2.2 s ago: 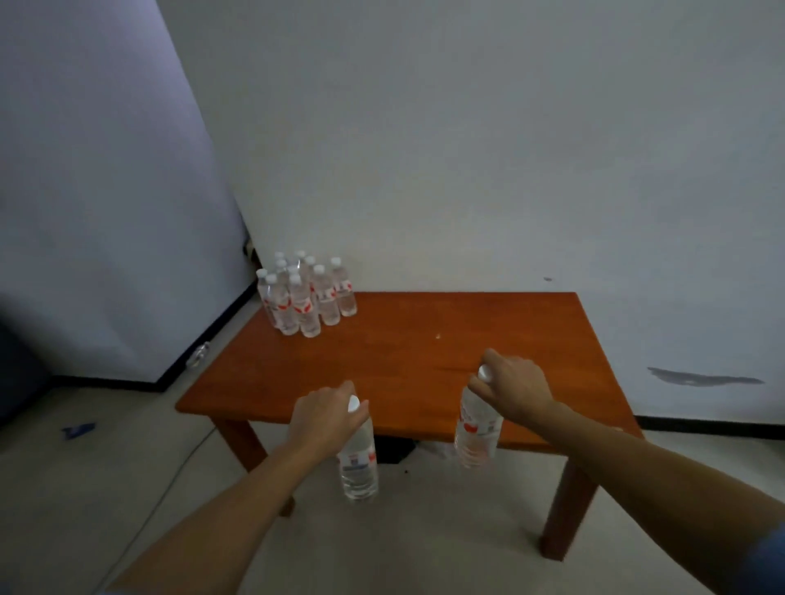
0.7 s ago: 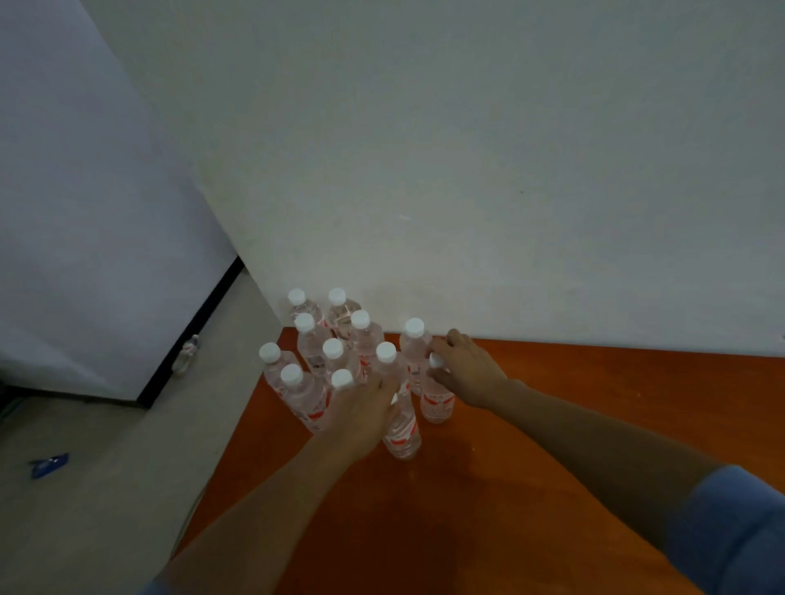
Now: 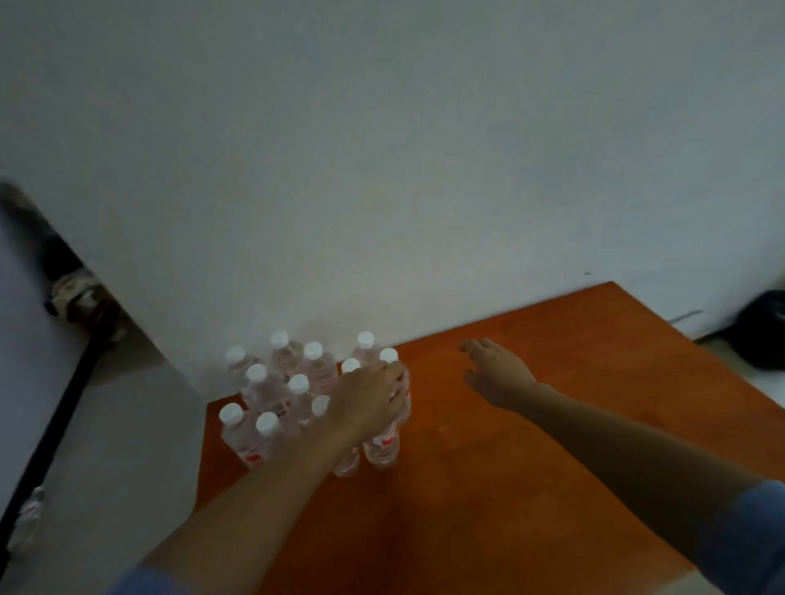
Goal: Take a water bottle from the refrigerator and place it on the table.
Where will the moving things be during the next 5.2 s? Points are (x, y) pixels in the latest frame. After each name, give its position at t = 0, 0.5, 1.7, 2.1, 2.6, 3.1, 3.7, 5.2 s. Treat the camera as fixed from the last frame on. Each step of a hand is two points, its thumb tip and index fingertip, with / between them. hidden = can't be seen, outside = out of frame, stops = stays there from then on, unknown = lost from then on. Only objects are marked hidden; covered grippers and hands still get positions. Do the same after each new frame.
left hand: (407, 379)/(404, 373) outside/(779, 481) unknown
right hand: (465, 368)/(460, 342) outside unknown

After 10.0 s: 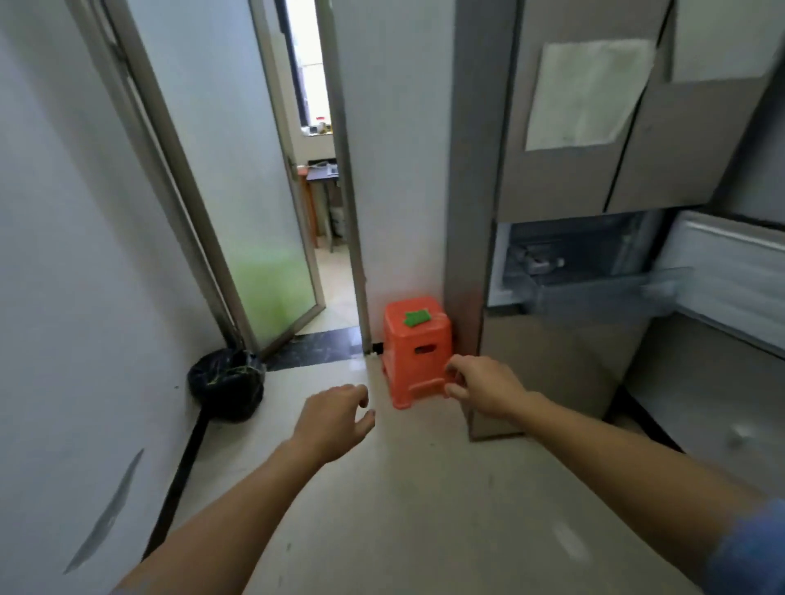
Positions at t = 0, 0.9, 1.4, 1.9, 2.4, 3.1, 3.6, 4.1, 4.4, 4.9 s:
clear water bottle with red label: (538, 263) (538, 263) (538, 263) (545, 265) (547, 273) (559, 278) (555, 281) (548, 281) (545, 273) (578, 254)
clear water bottle with red label: hidden hidden hidden hidden (553, 253) (555, 259) (568, 261) (606, 272) (599, 278) (648, 254)
left hand: (378, 405)/(367, 401) (594, 282)/(587, 283) (577, 269)/(568, 272) (565, 272)/(555, 280) (562, 275)/(557, 280) (579, 282)/(561, 284) (580, 288)/(559, 292) (572, 298)/(540, 288) (559, 285)/(535, 276) (568, 226)/(559, 234)
right hand: (444, 388)/(445, 373) (639, 271)/(638, 266) (600, 260)/(598, 256) (566, 270)/(569, 255) (570, 288)/(570, 286) (572, 271)/(576, 262) (577, 277)/(579, 268) (589, 281)/(580, 270) (575, 281)/(570, 277) (614, 253)/(610, 250)

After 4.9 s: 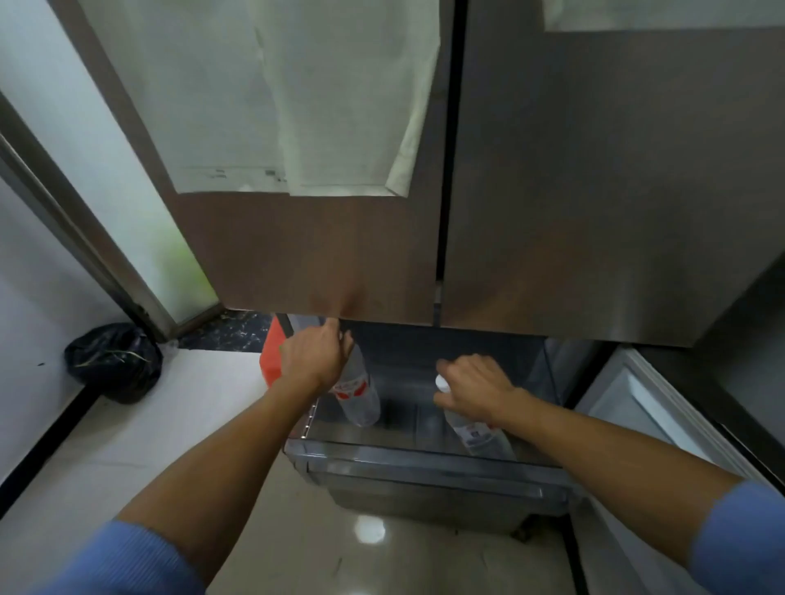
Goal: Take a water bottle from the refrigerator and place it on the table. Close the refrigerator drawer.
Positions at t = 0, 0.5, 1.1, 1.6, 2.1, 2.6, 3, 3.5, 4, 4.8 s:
clear water bottle with red label: (352, 384) outside hidden hidden hidden hidden hidden hidden hidden hidden
clear water bottle with red label: (473, 426) (154, 534) outside hidden hidden hidden hidden hidden hidden hidden
left hand: (349, 326)/(335, 335) outside unknown
right hand: (437, 388)/(446, 372) (129, 440)/(161, 426) outside unknown

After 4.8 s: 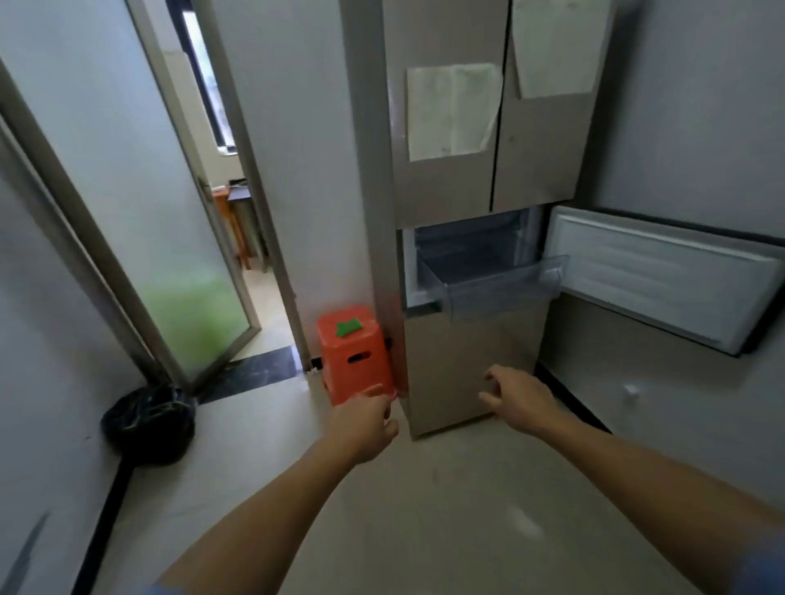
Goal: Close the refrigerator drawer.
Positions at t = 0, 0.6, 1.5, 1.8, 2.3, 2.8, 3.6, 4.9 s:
clear plastic refrigerator drawer: (488, 277) (488, 277) (488, 274) (480, 276) (467, 276) (463, 274) (438, 272) (438, 272)
refrigerator compartment door with white lining: (662, 277) (662, 277) (662, 277) (662, 277) (662, 277) (662, 277) (665, 299) (496, 267)
left hand: (398, 418)/(389, 417) (470, 299)/(461, 305) (459, 270)/(458, 277) (450, 263)/(454, 269) (438, 252)/(439, 262) (453, 259)/(454, 259) (553, 247)/(551, 251) (443, 241)/(433, 243)
right hand: (477, 391)/(484, 377) (536, 294)/(542, 291) (530, 256)/(528, 260) (521, 248)/(515, 254) (512, 246)/(503, 249) (508, 244)/(505, 246) (666, 214)/(672, 227) (489, 243)/(489, 240)

